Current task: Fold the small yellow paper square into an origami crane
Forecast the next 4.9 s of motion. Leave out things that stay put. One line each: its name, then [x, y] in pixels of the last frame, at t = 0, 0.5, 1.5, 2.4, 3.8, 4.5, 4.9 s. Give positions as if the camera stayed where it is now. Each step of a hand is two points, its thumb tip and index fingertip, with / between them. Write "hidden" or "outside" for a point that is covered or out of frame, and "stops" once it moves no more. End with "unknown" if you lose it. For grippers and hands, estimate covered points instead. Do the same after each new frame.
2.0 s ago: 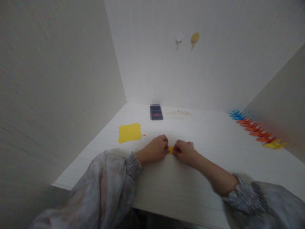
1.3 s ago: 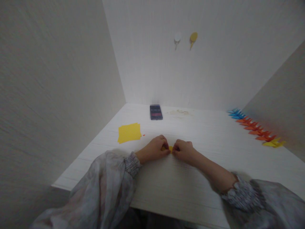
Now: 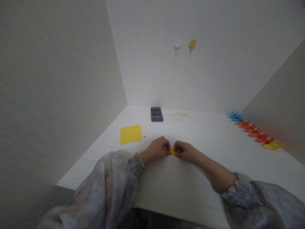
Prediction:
left hand: [169, 153]/[169, 150] [170, 153]/[170, 150] [167, 152]/[169, 147] [169, 148]/[171, 146] [170, 156]/[173, 156] [171, 156]/[172, 156] [171, 155]/[171, 157]
right hand: [178, 154]/[175, 152] [171, 154]/[174, 152] [178, 154]/[177, 152] [175, 150]/[174, 148] [176, 157]/[174, 159] [175, 152]/[175, 156] [175, 151]/[174, 154]

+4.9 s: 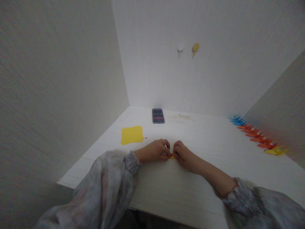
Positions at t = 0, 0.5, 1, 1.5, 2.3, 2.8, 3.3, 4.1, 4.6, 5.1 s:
right hand: [175, 153]/[174, 156] [175, 154]/[174, 156] [175, 153]/[175, 156] [175, 153]/[173, 155] [177, 152]/[175, 153] [174, 153]/[171, 152] [179, 154]/[174, 150] [172, 153]/[174, 150] [178, 154]/[174, 151] [184, 155]/[177, 151]

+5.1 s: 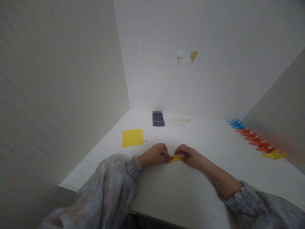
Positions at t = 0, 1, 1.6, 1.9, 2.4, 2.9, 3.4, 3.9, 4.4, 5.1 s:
folded yellow origami paper: [176, 158] [174, 158] [177, 153] [176, 146] [176, 144] [176, 148] stops
left hand: [172, 163]/[174, 159] [174, 162]/[174, 157] [173, 154]/[173, 153] [173, 149]/[171, 149] [173, 147]/[172, 147] [173, 146]/[175, 148] [174, 150]/[173, 148] stops
right hand: [183, 159]/[177, 155] [177, 158]/[176, 159] [176, 154]/[176, 151] [179, 150]/[179, 143] [178, 151]/[177, 151] [179, 150]/[178, 152] [177, 151]/[177, 154] [177, 149]/[176, 150] stops

